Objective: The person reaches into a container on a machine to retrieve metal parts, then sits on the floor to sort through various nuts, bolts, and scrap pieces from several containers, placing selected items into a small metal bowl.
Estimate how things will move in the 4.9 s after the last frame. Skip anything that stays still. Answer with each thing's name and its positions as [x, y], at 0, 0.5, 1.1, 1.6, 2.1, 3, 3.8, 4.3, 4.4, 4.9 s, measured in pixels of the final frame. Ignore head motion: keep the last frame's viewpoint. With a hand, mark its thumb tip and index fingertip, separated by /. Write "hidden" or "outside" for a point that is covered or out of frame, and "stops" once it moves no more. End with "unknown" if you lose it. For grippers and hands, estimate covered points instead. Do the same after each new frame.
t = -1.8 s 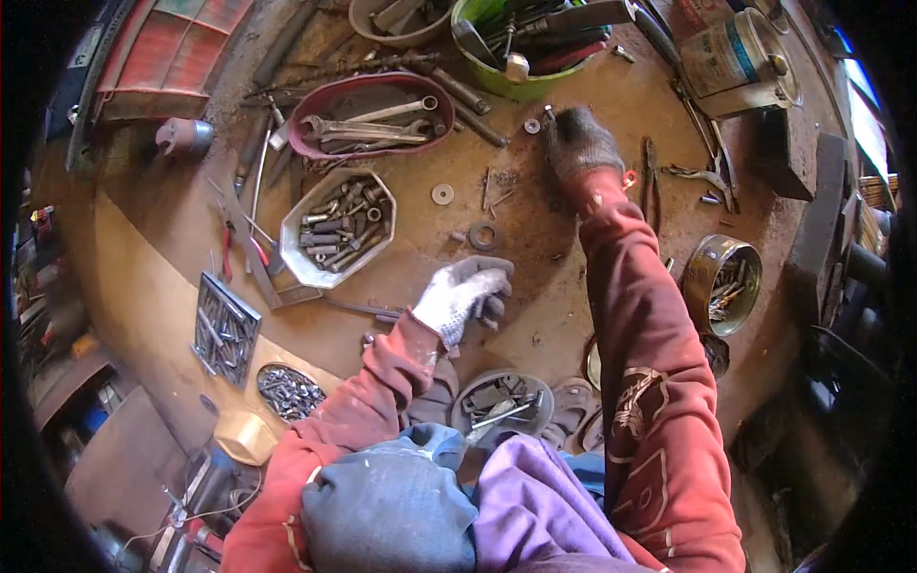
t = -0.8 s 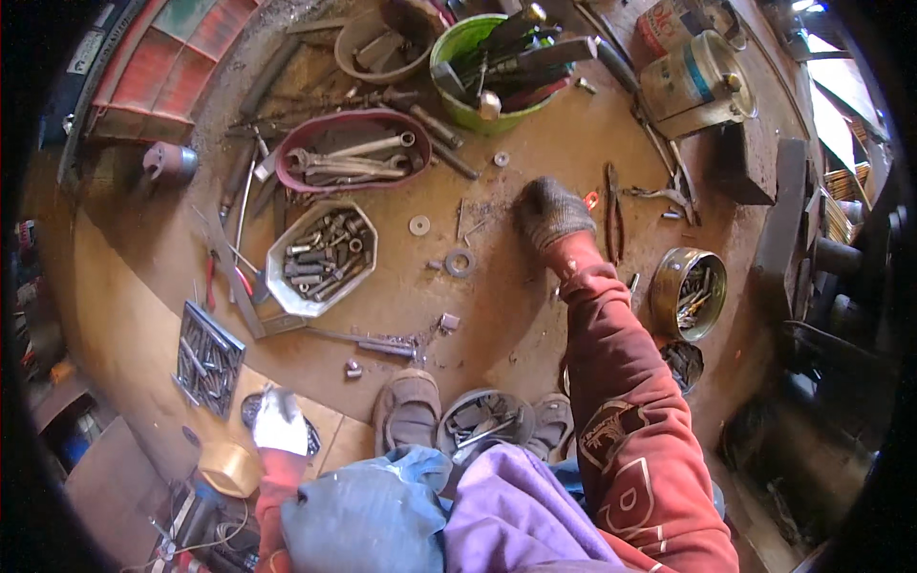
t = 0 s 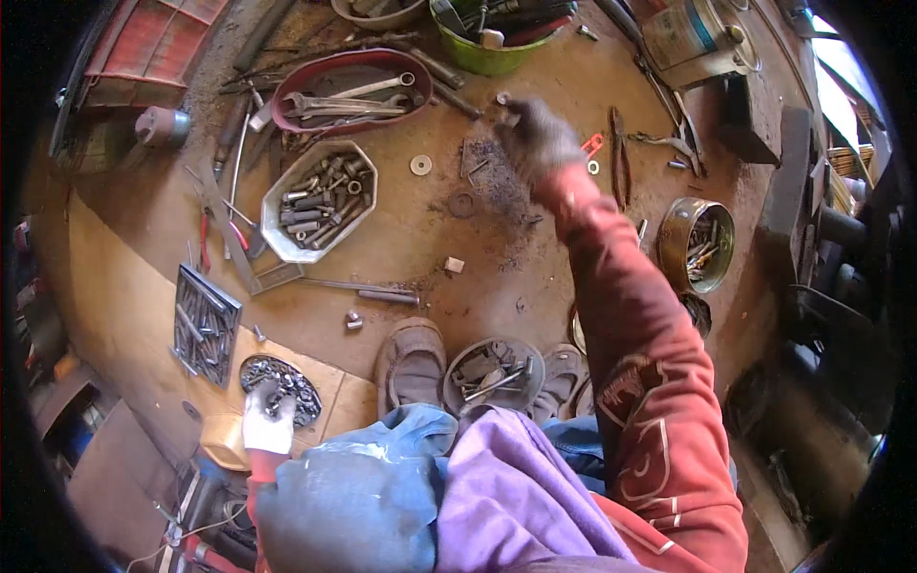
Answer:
left hand: [291, 399]/[278, 383] [472, 229]/[468, 198] [448, 229]/[441, 221] [277, 217]/[259, 202] [413, 254]/[422, 254] [452, 194]/[447, 179] [378, 249]/[368, 232] [430, 263]/[422, 245] [427, 261]/[422, 244] [319, 236]/[320, 223]
right hand: [496, 133]/[506, 116] [518, 126]/[534, 126] [556, 202]/[548, 200] [522, 233]/[517, 214] [463, 269]/[457, 236] [524, 201]/[536, 198] [490, 256]/[479, 238] [459, 272]/[458, 257] [461, 273]/[458, 257] [465, 256]/[465, 243]

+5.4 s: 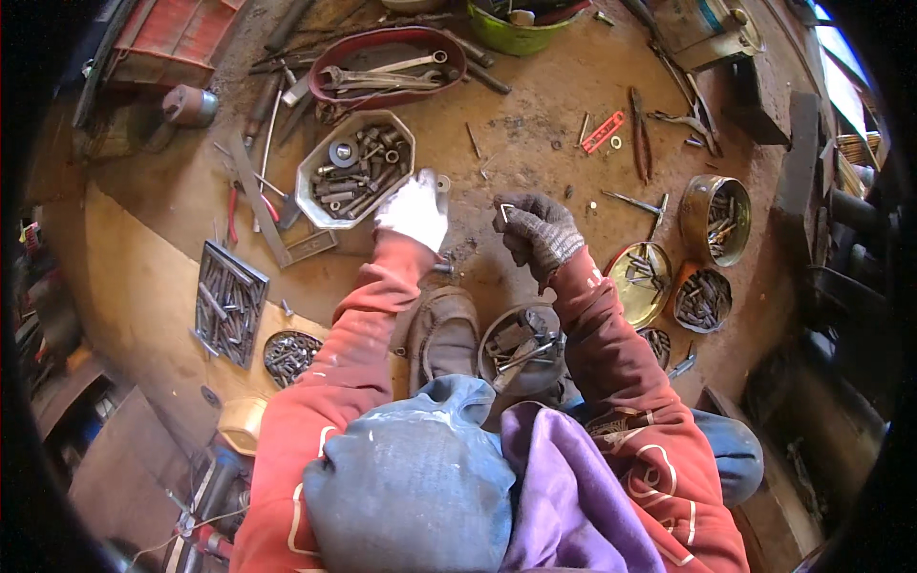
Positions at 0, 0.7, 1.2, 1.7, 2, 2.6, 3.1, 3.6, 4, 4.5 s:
brass pin: [582, 129] [582, 129] [582, 129] [582, 129] [582, 129] [583, 123] [570, 194] [544, 225] [541, 223] [436, 169]
thin nail: [473, 140] [473, 140] [473, 140] hidden hidden hidden [489, 192] [483, 207] [483, 213] [453, 242]
left hand: [438, 192]/[427, 181] [499, 226]/[492, 211] [308, 201]/[302, 192] [475, 147]/[457, 145] [478, 154]/[468, 147] [481, 168]/[470, 168] [486, 199]/[479, 202] [476, 217]/[475, 217] [476, 220]/[478, 219] [461, 285]/[464, 281]
right hand: [506, 212]/[500, 206] [561, 196]/[557, 202] [379, 192]/[381, 173] [592, 188]/[596, 180] [606, 189]/[609, 181] [572, 135]/[583, 135] [558, 185]/[544, 197] [538, 224]/[522, 221] [542, 219]/[519, 196] [426, 176]/[428, 181]

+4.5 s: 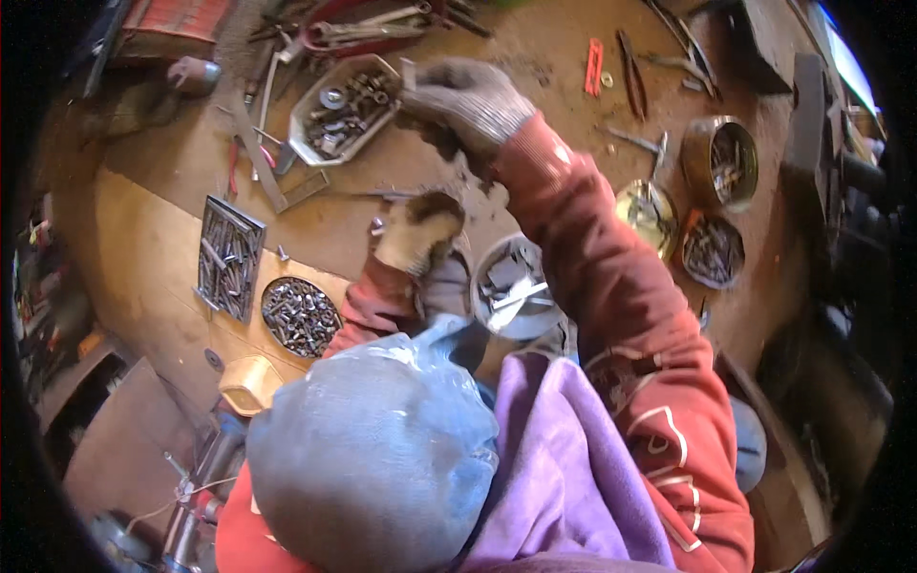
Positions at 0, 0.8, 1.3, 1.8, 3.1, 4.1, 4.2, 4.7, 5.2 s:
clear plastic bowl of scrap: [516, 286] [516, 286] [520, 284] [509, 128] stops
thin nail: [435, 165] [403, 208] [399, 201] [406, 174] [403, 220] [488, 191] [491, 194] [496, 189] [514, 194]
left hand: [451, 216]/[456, 215] [396, 215]/[404, 218] [398, 211]/[401, 213] [404, 184]/[406, 186] [408, 236]/[397, 195] [462, 172]/[474, 171] [475, 172]/[485, 175] [395, 198]/[403, 160] [407, 190]/[417, 164]
right hand: [402, 96]/[407, 106] [480, 234]/[479, 223] [552, 242]/[551, 230] [561, 145]/[566, 160] [433, 224]/[431, 220] [573, 224]/[577, 226] [504, 199]/[508, 211] [502, 213]/[491, 212] [512, 215]/[506, 214]

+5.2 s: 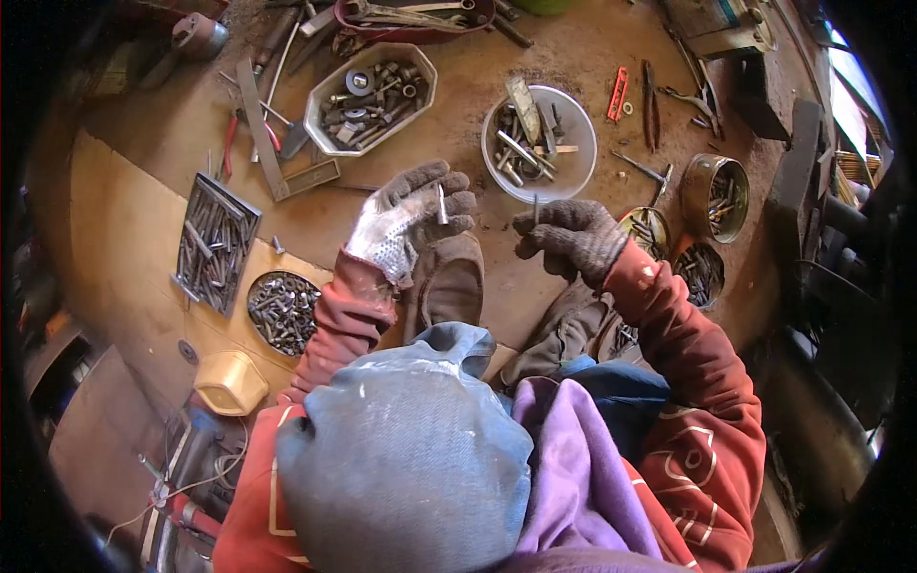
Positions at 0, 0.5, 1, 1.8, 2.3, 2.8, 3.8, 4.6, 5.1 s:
left hand: [429, 194]/[438, 167] [428, 196]/[439, 172] [427, 212]/[438, 168] [449, 256]/[445, 233] [403, 226]/[387, 219] [367, 250]/[378, 242] [343, 331]/[330, 332] [291, 327]/[287, 325] [293, 329]/[287, 323]
right hand: [533, 231]/[522, 227] [554, 218]/[521, 223] [623, 273]/[633, 267] [472, 276]/[472, 259] [439, 171]/[445, 175] [438, 253]/[444, 232] [451, 198]/[457, 191] [540, 169]/[553, 165] [540, 172]/[530, 164]

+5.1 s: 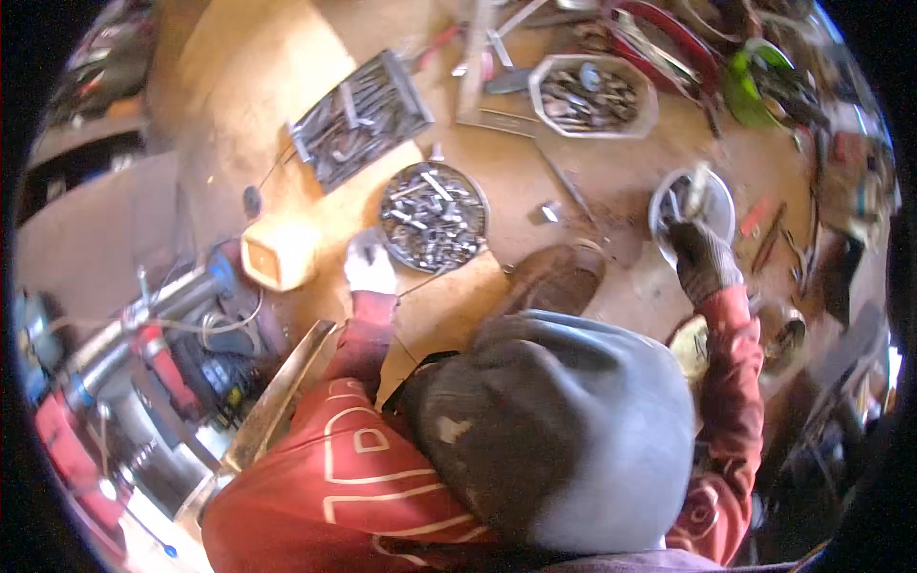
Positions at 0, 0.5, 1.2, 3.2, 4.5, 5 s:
round metal tin lid: [433, 216] [433, 216] [433, 216] [433, 216] [461, 239] [390, 261]
pile of nuts and bolts: [433, 216] [433, 216] [433, 216] [433, 216] [465, 229] [463, 235]
left hand: [375, 244]/[371, 235] [376, 282]/[379, 271] [432, 279]/[438, 270] [410, 265]/[401, 257] [399, 278]/[381, 270] [392, 271]/[370, 262]
right hand: [673, 239]/[668, 228] [624, 244]/[607, 234] [606, 283]/[613, 274] [676, 186]/[691, 164] [477, 217]/[494, 200] [452, 261]/[445, 248]

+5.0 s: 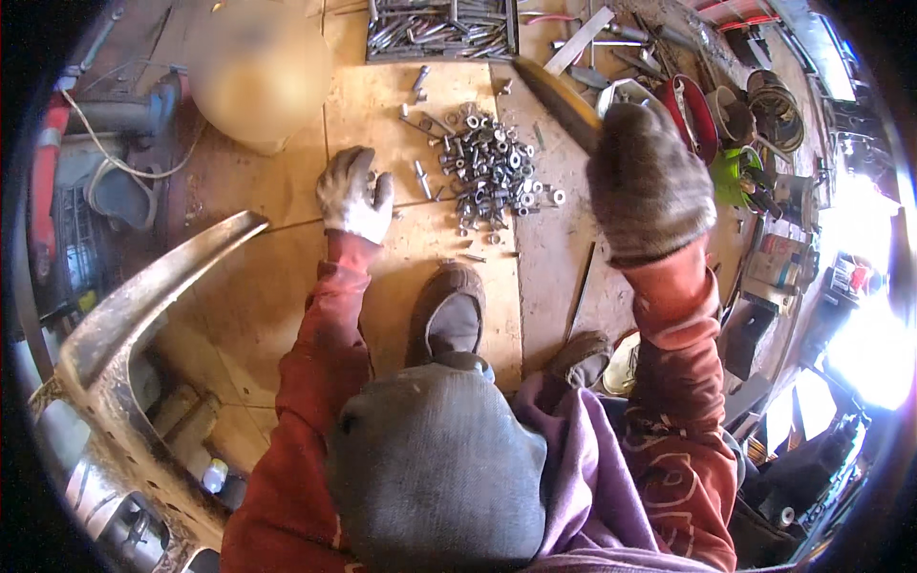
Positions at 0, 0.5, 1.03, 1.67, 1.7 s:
round metal tin lid: [562, 106] [607, 124] [617, 248] [418, 269] [402, 263]
pile of nuts and bolts: [487, 169] [487, 169] [507, 165] [499, 158] [499, 158]
left hand: [389, 174]/[374, 150] [463, 120]/[434, 74] [496, 177]/[503, 145] [426, 228]/[433, 212] [414, 242]/[421, 223]
right hand: [615, 142]/[619, 128] [613, 190]/[613, 175] [657, 245]/[651, 231] [450, 245]/[453, 237] [431, 243]/[436, 236]

